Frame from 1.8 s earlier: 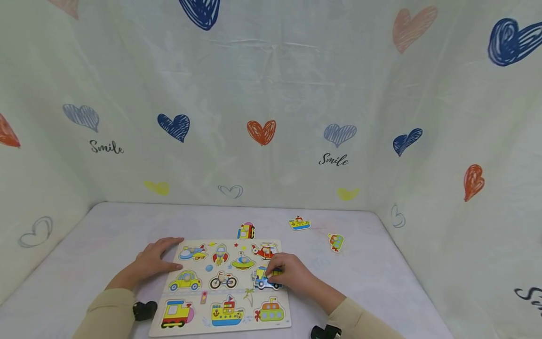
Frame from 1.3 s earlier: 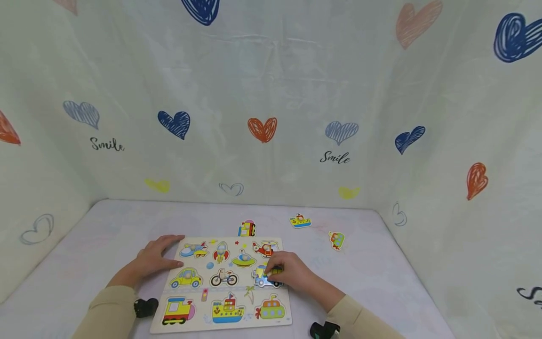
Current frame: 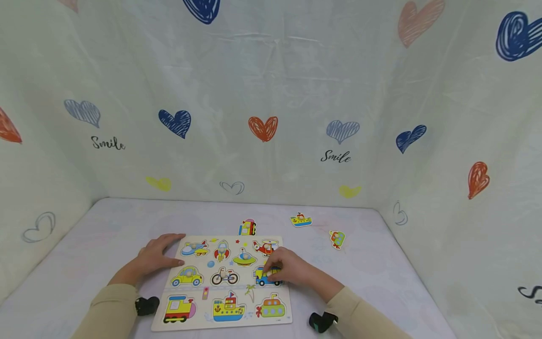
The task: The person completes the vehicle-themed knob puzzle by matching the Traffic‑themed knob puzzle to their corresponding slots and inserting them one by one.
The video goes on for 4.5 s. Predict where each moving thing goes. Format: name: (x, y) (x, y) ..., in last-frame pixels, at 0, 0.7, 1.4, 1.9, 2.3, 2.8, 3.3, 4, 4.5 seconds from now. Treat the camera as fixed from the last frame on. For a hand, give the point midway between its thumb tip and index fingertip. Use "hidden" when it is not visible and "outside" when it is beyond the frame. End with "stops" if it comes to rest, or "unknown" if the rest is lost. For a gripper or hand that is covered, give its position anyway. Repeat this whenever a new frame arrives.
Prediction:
colorful train puzzle piece: (247, 228) (247, 228) (247, 229) (247, 230) (247, 229) (250, 223) (244, 229) (225, 255) (206, 279)
right hand: (261, 280) (251, 244) (244, 229) (243, 228) (244, 228) (247, 223) (238, 231) (218, 260) (199, 284)

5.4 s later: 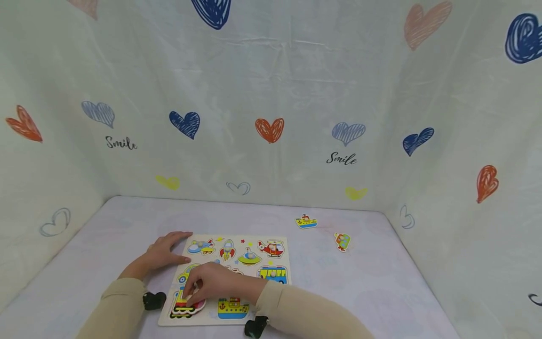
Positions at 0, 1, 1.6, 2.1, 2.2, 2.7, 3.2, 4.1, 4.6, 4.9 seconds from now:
right hand: (180, 305) (175, 312) (201, 291) (238, 262) (246, 257) (277, 241) (297, 234) (304, 222) stops

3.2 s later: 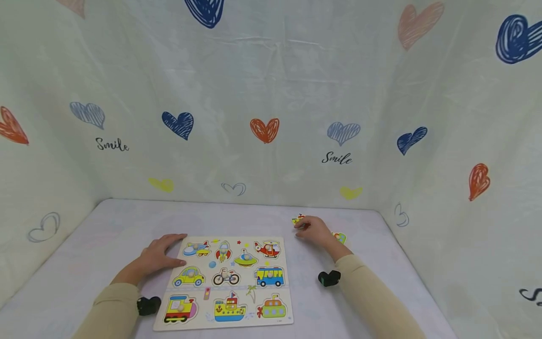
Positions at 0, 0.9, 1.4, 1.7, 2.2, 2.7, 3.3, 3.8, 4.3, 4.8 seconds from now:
yellow and blue ship puzzle piece: (301, 221) (301, 221) (301, 221) (299, 221) (295, 229) (286, 236) (267, 253) (253, 270) (243, 287) (233, 305)
right hand: (293, 234) (300, 222) (299, 220) (298, 220) (292, 229) (283, 237) (262, 253) (247, 271) (237, 288) (226, 305)

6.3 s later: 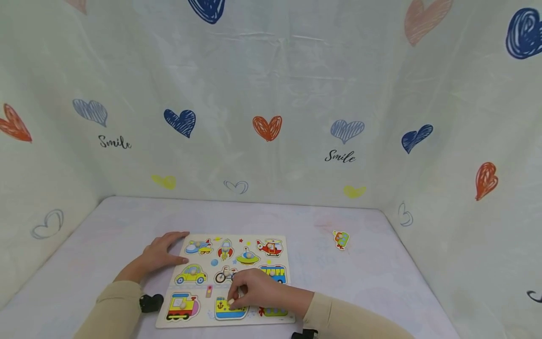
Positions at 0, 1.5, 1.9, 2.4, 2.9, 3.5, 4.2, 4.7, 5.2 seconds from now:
green submarine puzzle piece: (341, 239) (341, 239) (341, 239) (341, 239) (342, 240) (342, 240) (335, 241) (320, 248) (304, 260)
right hand: (224, 310) (294, 264) (318, 255) (334, 248) (339, 243) (338, 239) (334, 242) (319, 249) (301, 261)

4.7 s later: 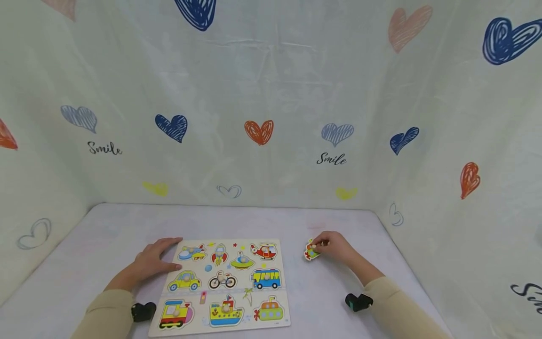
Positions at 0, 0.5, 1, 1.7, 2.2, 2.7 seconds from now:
green submarine puzzle piece: (313, 250) (298, 262) (285, 274) (271, 298) (269, 309) (269, 310)
right hand: (312, 250) (295, 263) (283, 276) (266, 300) (264, 312) (264, 313)

